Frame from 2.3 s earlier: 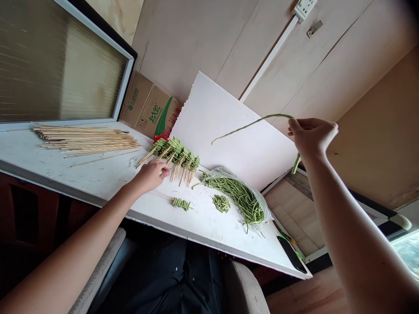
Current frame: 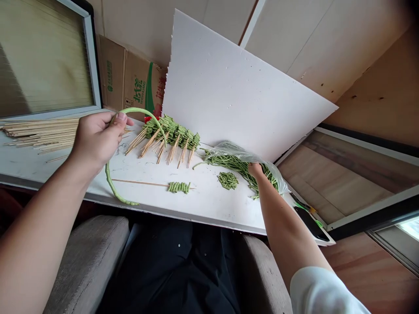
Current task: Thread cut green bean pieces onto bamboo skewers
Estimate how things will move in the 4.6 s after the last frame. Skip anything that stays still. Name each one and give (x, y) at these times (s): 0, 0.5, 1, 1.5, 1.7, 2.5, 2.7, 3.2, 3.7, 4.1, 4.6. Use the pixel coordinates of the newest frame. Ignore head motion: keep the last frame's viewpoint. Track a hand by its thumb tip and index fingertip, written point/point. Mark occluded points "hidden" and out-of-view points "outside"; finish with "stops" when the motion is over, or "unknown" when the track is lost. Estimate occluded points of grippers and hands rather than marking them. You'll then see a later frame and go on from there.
long green bean: (123, 113) (131, 118) (159, 131) (191, 146) (185, 152) (176, 172) (174, 175) (175, 176) (173, 178) (170, 177) (168, 183)
left hand: (128, 115)/(132, 125) (136, 117)/(142, 130) unknown

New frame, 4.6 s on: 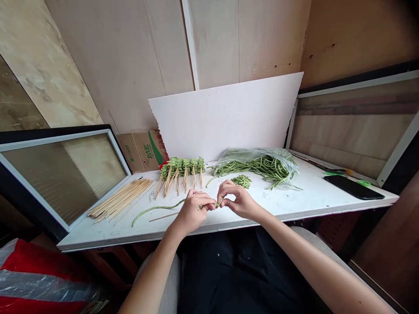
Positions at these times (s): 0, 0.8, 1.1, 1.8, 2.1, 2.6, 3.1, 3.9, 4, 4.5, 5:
long green bean: (177, 205) (168, 205) (170, 209) (173, 208) (172, 207) (165, 211) (168, 209) (173, 210) (173, 211) stops
short green bean piece: hidden hidden hidden hidden hidden (235, 185) (235, 200) hidden hidden hidden hidden
left hand: (210, 202)/(216, 211) (205, 194)/(214, 190) (212, 199)/(216, 189) (214, 200)/(216, 200) (211, 203)/(217, 207) (204, 201)/(211, 205) (212, 202)/(214, 202) (212, 205)/(214, 188) (211, 205)/(214, 194) (211, 204)/(215, 204) (208, 209)/(218, 213)
right hand: (216, 203)/(219, 205) (229, 200)/(231, 199) (220, 202)/(218, 196) (217, 199)/(216, 200) (218, 199)/(216, 205) (230, 187)/(231, 189) (229, 200)/(233, 203) (214, 207)/(213, 203) (215, 204)/(214, 202) (214, 205)/(214, 204) (214, 208)/(217, 210)

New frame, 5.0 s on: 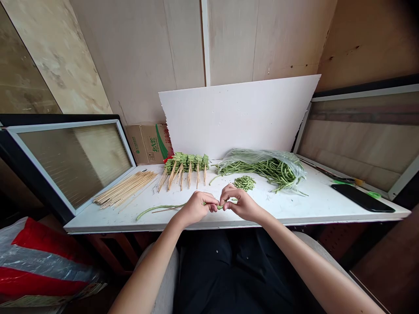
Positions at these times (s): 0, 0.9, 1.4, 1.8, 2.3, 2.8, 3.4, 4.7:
long green bean: (178, 207) (176, 207) (177, 207) (178, 207) (183, 201) (185, 200) (177, 209) (180, 210)
left hand: (212, 206)/(221, 210) (220, 203)/(222, 201) (217, 201)/(221, 186) (215, 199)/(218, 194) (216, 198)/(217, 198) (221, 201)/(221, 203) (219, 199)/(219, 201) (219, 201)/(222, 193)
right hand: (219, 205)/(221, 208) (234, 193)/(236, 199) (225, 198)/(223, 194) (223, 197)/(221, 195) (220, 203)/(219, 198) (220, 200)/(222, 202) (233, 191)/(235, 192) (220, 203)/(218, 200)

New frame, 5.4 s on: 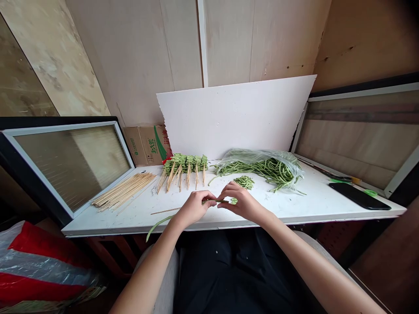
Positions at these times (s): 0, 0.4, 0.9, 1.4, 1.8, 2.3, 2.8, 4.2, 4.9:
long green bean: (180, 214) (177, 217) (171, 221) (171, 220) (172, 220) (172, 219) (173, 219) (169, 228) (193, 224)
short green bean piece: hidden hidden hidden (228, 195) (234, 199) (236, 201) (235, 200) hidden hidden
left hand: (216, 203)/(218, 202) (215, 205)/(219, 207) (213, 209)/(216, 216) (216, 207)/(220, 210) (218, 208)/(220, 210) (220, 210)/(221, 211) (221, 211)/(222, 212) (221, 207)/(217, 200) (216, 196)/(214, 195)
right hand: (218, 206)/(217, 202) (221, 199)/(217, 203) (223, 202)/(217, 209) (223, 197)/(223, 197) (228, 199)/(230, 201) (232, 202)/(232, 203) (227, 201)/(230, 203) (219, 208)/(217, 205) (227, 188)/(226, 191)

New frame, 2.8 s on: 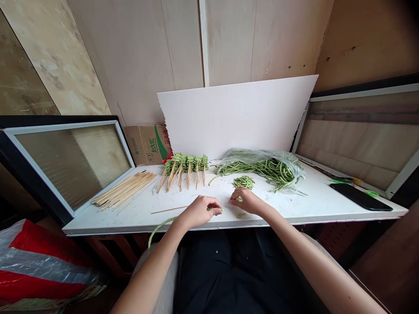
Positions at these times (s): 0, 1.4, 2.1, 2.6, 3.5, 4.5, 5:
long green bean: (174, 219) (170, 228) (194, 223) (174, 235) (169, 239) (180, 230) (186, 236)
left hand: (222, 211)/(222, 212) (222, 206)/(218, 200) (217, 195)/(214, 194) (206, 189)/(205, 188) (205, 191)/(204, 189) (212, 195)/(211, 193) (221, 199)/(222, 201)
right hand: (228, 201)/(230, 203) (220, 208)/(218, 205) (228, 188)/(227, 191) (233, 256)/(226, 256) (235, 257)/(228, 249) (227, 196)/(224, 184) (225, 196)/(222, 199)

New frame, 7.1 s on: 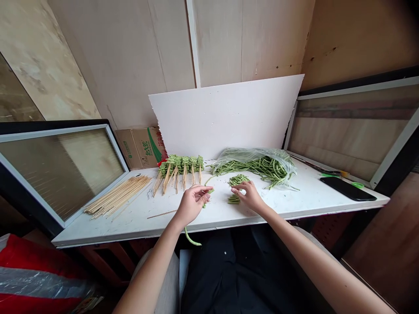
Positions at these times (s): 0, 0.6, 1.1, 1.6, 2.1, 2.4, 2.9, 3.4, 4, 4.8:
long green bean: (187, 233) (194, 231) (214, 205) (184, 238) (190, 231) (193, 230) (200, 200) (206, 205) stops
left hand: (213, 194)/(213, 188) (218, 197)/(216, 195) (214, 204)/(221, 207) (214, 202)/(217, 203) (213, 199)/(219, 196) (215, 201)/(217, 192) (215, 196)/(213, 193) (218, 201)/(221, 203) (222, 206)/(224, 206) (217, 200)/(218, 192)
right hand: (231, 188)/(232, 189) (222, 194)/(220, 191) (221, 198)/(218, 205) (231, 189)/(232, 190) (235, 187)/(237, 191) (219, 202)/(214, 191) (226, 194)/(221, 191) (224, 195)/(219, 202) (231, 188)/(231, 188) (222, 203)/(219, 192)

